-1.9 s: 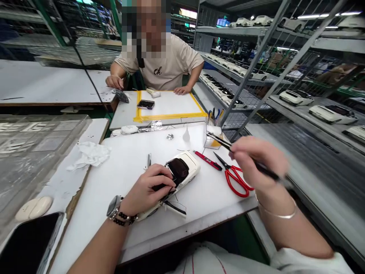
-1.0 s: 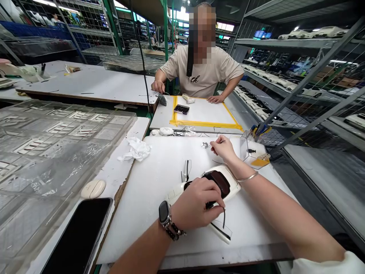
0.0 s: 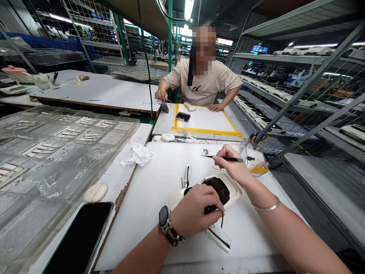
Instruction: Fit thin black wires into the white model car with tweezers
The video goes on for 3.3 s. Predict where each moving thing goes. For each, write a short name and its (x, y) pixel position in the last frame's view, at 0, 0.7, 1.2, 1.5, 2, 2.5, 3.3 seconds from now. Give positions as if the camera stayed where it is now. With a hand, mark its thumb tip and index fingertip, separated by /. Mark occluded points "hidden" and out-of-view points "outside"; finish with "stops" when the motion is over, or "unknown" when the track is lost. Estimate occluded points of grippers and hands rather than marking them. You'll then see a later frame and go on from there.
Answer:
black metal tweezers: (225, 158) (261, 204) (264, 208) (268, 218) (252, 220) (252, 221) (265, 224)
left hand: (220, 211)/(225, 214) (221, 199)/(219, 202) (224, 210)/(220, 212) (220, 204)/(215, 208) (216, 191)/(210, 197) (217, 191)/(212, 197) (228, 212)/(228, 213)
right hand: (213, 157)/(220, 158) (253, 201)/(260, 205) (251, 209)/(260, 210) (252, 215)/(262, 218) (244, 216)/(257, 220) (242, 217)/(255, 222) (261, 220)/(267, 223)

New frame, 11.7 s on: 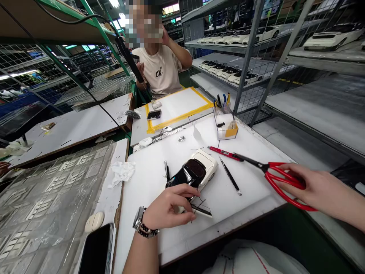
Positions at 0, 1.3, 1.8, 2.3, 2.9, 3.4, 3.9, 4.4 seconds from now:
small translucent glue bottle: (197, 133) (230, 178) (217, 183) (215, 185) (215, 187) (217, 143) (199, 138) (198, 138)
left hand: (196, 217)/(195, 218) (184, 182)/(187, 182) (183, 183)/(186, 182) (184, 183)/(187, 182) (183, 183)/(186, 182) (186, 187)/(186, 185) (187, 192)/(188, 191) (188, 193)/(188, 191)

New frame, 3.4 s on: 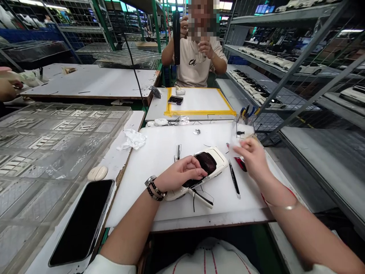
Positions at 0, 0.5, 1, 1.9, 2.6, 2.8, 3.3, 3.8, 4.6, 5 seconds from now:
black metal tweezers: (234, 177) (234, 177) (234, 177) (229, 189) (229, 189) (229, 189) (227, 194) (227, 194) stops
small translucent glue bottle: (236, 146) (216, 137) stops
left hand: (205, 170)/(201, 170) (205, 175)/(200, 176) (205, 176)/(200, 176) (203, 174)/(198, 175) (202, 175)/(198, 176) (203, 175)/(198, 176) (196, 180)/(197, 179) (206, 194)/(202, 181) (209, 197)/(202, 180) (209, 197)/(202, 181)
right hand: (229, 146)/(237, 144) (216, 140)/(219, 133) (242, 182)/(232, 185) (228, 184)/(233, 189) (228, 185)/(233, 189) (227, 185)/(233, 189) (223, 189)/(231, 194) (220, 191)/(229, 196) stops

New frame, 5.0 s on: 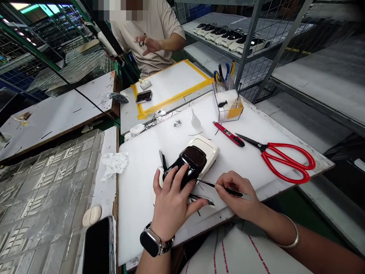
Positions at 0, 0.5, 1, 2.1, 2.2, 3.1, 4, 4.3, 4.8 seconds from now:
black metal tweezers: (226, 190) (219, 186) (197, 177) (202, 176) (196, 183) (252, 86) (273, 174) (238, 175) (233, 178)
thin dark rod: hidden hidden hidden hidden hidden hidden (218, 178) (196, 185) (192, 185)
left hand: (207, 199)/(196, 181) (203, 199)/(196, 187) (198, 199)/(193, 192) (196, 198)/(189, 197) (195, 197)/(189, 197) (191, 201)/(191, 193) (170, 190)/(171, 192) stops
right hand: (217, 186)/(229, 190) (212, 183)/(222, 185) (193, 176)/(192, 175) (197, 177)/(199, 178) (193, 182)/(195, 185) (237, 97)/(237, 86) (236, 170)/(242, 167) (213, 176)/(211, 175) (211, 177)/(206, 179)

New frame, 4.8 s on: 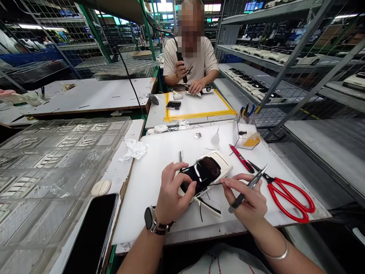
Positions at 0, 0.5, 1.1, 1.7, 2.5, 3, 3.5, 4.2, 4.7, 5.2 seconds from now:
white model car: (202, 174) (202, 174) (202, 174) (203, 179) (190, 174) (183, 178) (203, 173) (193, 168) stops
black metal tweezers: (249, 189) (343, 186) (287, 119) (239, 168) (212, 195) (259, 203) (258, 183) (210, 174) (209, 169) (204, 160)
thin dark rod: (210, 186) (267, 159) (260, 129) hidden hidden hidden hidden hidden hidden hidden
left hand: (191, 181)/(192, 185) (192, 181)/(192, 184) (209, 207)/(204, 175) (205, 195)/(203, 172) (164, 172)/(157, 167) (182, 192)/(167, 166) (184, 192)/(190, 157) (180, 182)/(180, 155) stops
right hand: (226, 185)/(227, 182) (284, 166)/(296, 165) (266, 125)/(268, 122) (228, 177)/(225, 169) (206, 200)/(202, 194) (258, 200)/(243, 196) (244, 188)/(248, 186) (206, 178)/(210, 177) (204, 173)/(210, 171) (198, 164)/(206, 162)

